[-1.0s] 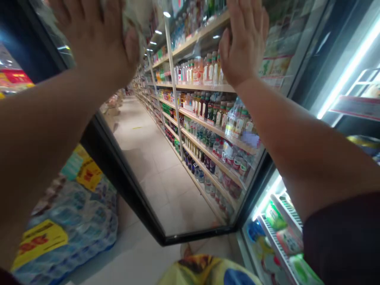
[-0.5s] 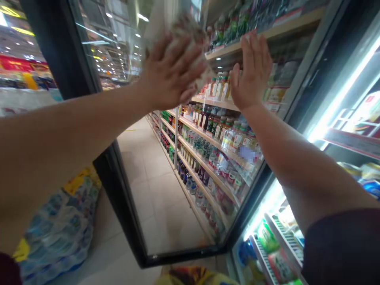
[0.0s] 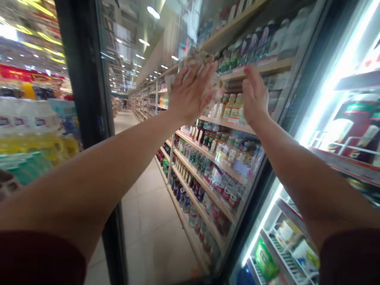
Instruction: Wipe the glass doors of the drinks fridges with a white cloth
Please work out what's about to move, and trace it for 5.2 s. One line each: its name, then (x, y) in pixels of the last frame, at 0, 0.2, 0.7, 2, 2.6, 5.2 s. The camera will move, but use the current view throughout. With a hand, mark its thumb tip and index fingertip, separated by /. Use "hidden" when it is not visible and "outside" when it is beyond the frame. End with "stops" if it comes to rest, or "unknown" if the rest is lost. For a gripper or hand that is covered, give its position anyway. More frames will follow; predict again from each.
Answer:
white patterned cloth: (197, 81) (198, 81) (197, 86) (244, 73) (265, 80) (258, 99)
black-framed glass fridge door: (190, 146) (191, 147) (191, 149) (196, 135) (198, 135) hidden
left hand: (214, 95)/(219, 69) (208, 94)/(213, 61) (171, 65)/(171, 42) (169, 76)/(164, 50) (167, 77)/(161, 50) unknown
right hand: (245, 81)/(241, 66) (219, 79)/(207, 51) (193, 103)/(188, 88) (223, 79)/(233, 54) (246, 74)/(262, 54) (242, 101)/(252, 85)

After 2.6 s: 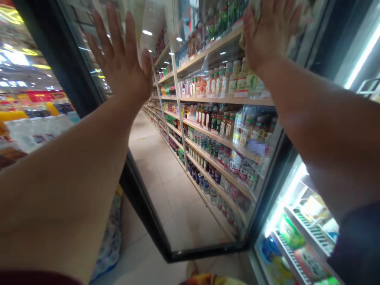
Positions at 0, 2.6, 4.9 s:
white patterned cloth: (276, 20) (268, 53) (258, 58)
right hand: (247, 18)/outside (246, 62)/(258, 34) (232, 53)/(247, 28)

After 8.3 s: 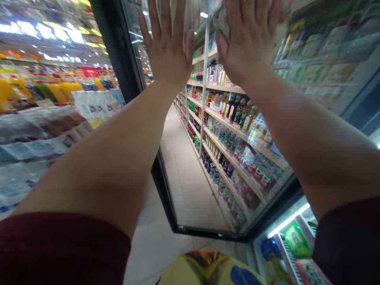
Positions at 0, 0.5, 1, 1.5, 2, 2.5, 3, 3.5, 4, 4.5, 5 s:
white patterned cloth: (249, 28) (266, 84) (268, 88) (259, 108) (249, 102) (256, 106) (234, 114) (263, 105) (236, 122) (235, 123) (248, 107)
black-framed glass fridge door: (220, 107) (226, 113) (221, 115) (218, 113) (218, 113) (218, 112) (219, 115) (220, 117) stops
left hand: (192, 33)/outside (189, 114)/(183, 92) stops
right hand: (218, 37)/outside (239, 103)/(244, 75) (233, 111)/(242, 84) (235, 118)/(246, 94) (227, 117)/(231, 93) (228, 123)/(234, 100) (217, 127)/(216, 105) (230, 124)/(237, 100) (217, 133)/(217, 112) (217, 134)/(217, 115) (220, 124)/(224, 101)

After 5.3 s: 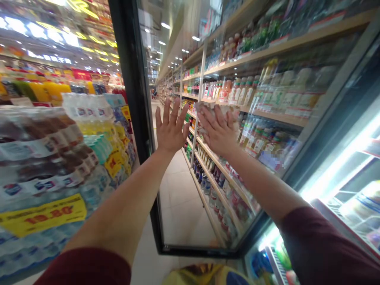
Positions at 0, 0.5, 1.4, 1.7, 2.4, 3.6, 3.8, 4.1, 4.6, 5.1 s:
white patterned cloth: (218, 120) (199, 139) (184, 154) (169, 153) (181, 162) (186, 150) (192, 155) (198, 153) (191, 151) (170, 152)
black-framed glass fridge door: (218, 131) (219, 130) (213, 131) (211, 130) (212, 129) stops
left hand: (189, 124)/(187, 106) (193, 132)/(193, 117) (195, 162)/(192, 146) (180, 161)/(173, 144) (193, 166)/(191, 152) (200, 157)/(198, 141) (204, 164)/(204, 150) (209, 163)/(212, 150) (202, 161)/(203, 147) (183, 161)/(179, 146)
right hand: (202, 133)/(198, 114) (206, 146)/(212, 120) (233, 155)/(241, 138) (232, 154)/(241, 137) (231, 154)/(243, 139) (231, 154)/(240, 139) (232, 154)/(240, 138) (232, 154)/(240, 138) (231, 154)/(238, 139) (231, 153)/(237, 139)

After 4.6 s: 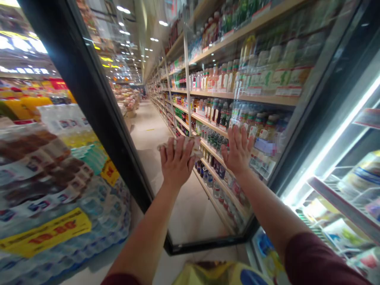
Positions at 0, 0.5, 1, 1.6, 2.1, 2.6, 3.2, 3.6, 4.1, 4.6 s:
white patterned cloth: (180, 150) (157, 155) (166, 143) (190, 146) (187, 149) (184, 154) (181, 141) (191, 143) (202, 148) (198, 136)
left hand: (194, 159)/(192, 145) (174, 162)/(166, 147) (181, 152)/(172, 135) (203, 154)/(202, 138) (198, 153)/(196, 137) (195, 156)/(193, 141) (193, 148)/(192, 133) (201, 149)/(202, 134) (208, 155)/(215, 142) (209, 149)/(207, 129)

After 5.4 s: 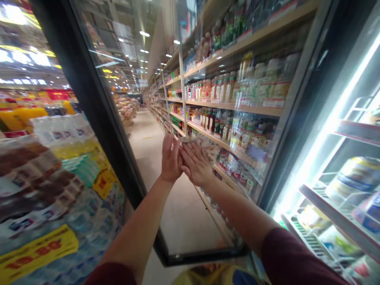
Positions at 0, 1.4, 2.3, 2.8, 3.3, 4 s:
white patterned cloth: (201, 152) (250, 135) (268, 144) (272, 137) (257, 130) (215, 146)
left hand: (181, 156)/(179, 138) (176, 153)/(166, 138) (175, 154)/(165, 138) (175, 155)/(165, 139) stops
right hand: (182, 166)/(180, 150) (225, 147)/(233, 130) (248, 151)/(262, 136) (258, 140)/(276, 127) (234, 136)/(250, 118) (200, 153)/(203, 136)

